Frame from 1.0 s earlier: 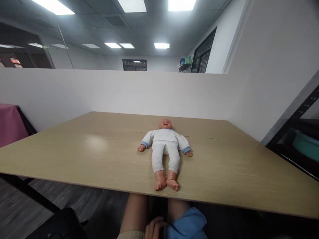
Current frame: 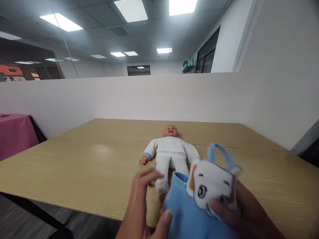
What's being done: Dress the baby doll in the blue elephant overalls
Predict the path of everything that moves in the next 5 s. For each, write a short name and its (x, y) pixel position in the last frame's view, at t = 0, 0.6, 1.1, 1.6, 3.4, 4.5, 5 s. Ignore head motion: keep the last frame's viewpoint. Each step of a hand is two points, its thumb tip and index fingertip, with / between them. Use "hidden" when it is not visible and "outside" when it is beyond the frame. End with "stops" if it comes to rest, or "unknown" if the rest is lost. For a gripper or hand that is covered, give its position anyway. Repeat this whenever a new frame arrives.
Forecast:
blue elephant overalls: hidden (178, 141) (179, 144) (176, 143) (181, 140) (185, 140) (184, 139)

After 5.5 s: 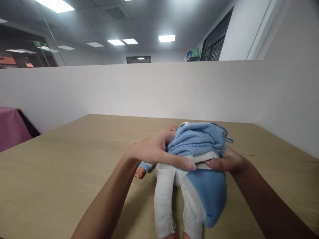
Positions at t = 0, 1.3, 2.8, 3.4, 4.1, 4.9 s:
blue elephant overalls: (202, 158) (181, 209) (170, 233) (175, 224) (175, 216) (179, 206)
left hand: (191, 176)/(192, 158) (164, 203)/(165, 188) outside/(157, 222) (158, 227)/(158, 225) (157, 204)/(155, 200) (161, 200)/(159, 197)

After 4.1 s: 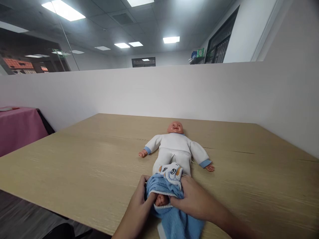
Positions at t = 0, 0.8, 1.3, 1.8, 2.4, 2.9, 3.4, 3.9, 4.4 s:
blue elephant overalls: (172, 196) (177, 189) (180, 189) (181, 188) (181, 191) (184, 187) (188, 189) (185, 191) (185, 192)
left hand: (158, 185)/(157, 184) (161, 183)/(160, 182) (159, 174)/(161, 161) (185, 183)/(187, 174) (171, 193)/(182, 190) (172, 189)/(183, 187) (172, 196)/(185, 197) (173, 193)/(188, 190) (175, 195)/(187, 193)
right hand: (172, 198)/(163, 190) (180, 195)/(175, 170) (191, 187)/(192, 180) (198, 201)/(180, 178) (195, 199)/(179, 182) (193, 181)/(183, 176) unknown

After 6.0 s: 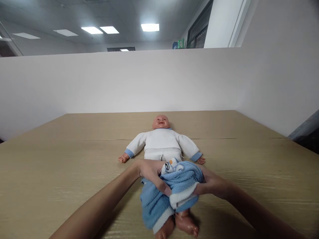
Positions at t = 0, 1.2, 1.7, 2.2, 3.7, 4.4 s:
blue elephant overalls: (173, 189) (183, 221) (187, 224) (184, 212) (165, 185) (164, 172)
left hand: (164, 208)/(183, 193) (180, 233)/(184, 187) (190, 225)/(184, 192) (179, 227)/(179, 188) unknown

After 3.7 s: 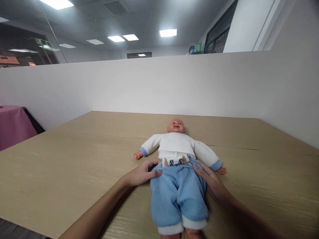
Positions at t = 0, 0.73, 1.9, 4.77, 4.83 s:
blue elephant overalls: (178, 187) (178, 174) (177, 170) (179, 176) (180, 176)
right hand: (193, 165)/(188, 163) (192, 152)/(190, 155) (198, 158)/(195, 160) (197, 154)/(192, 151) (197, 154)/(192, 152)

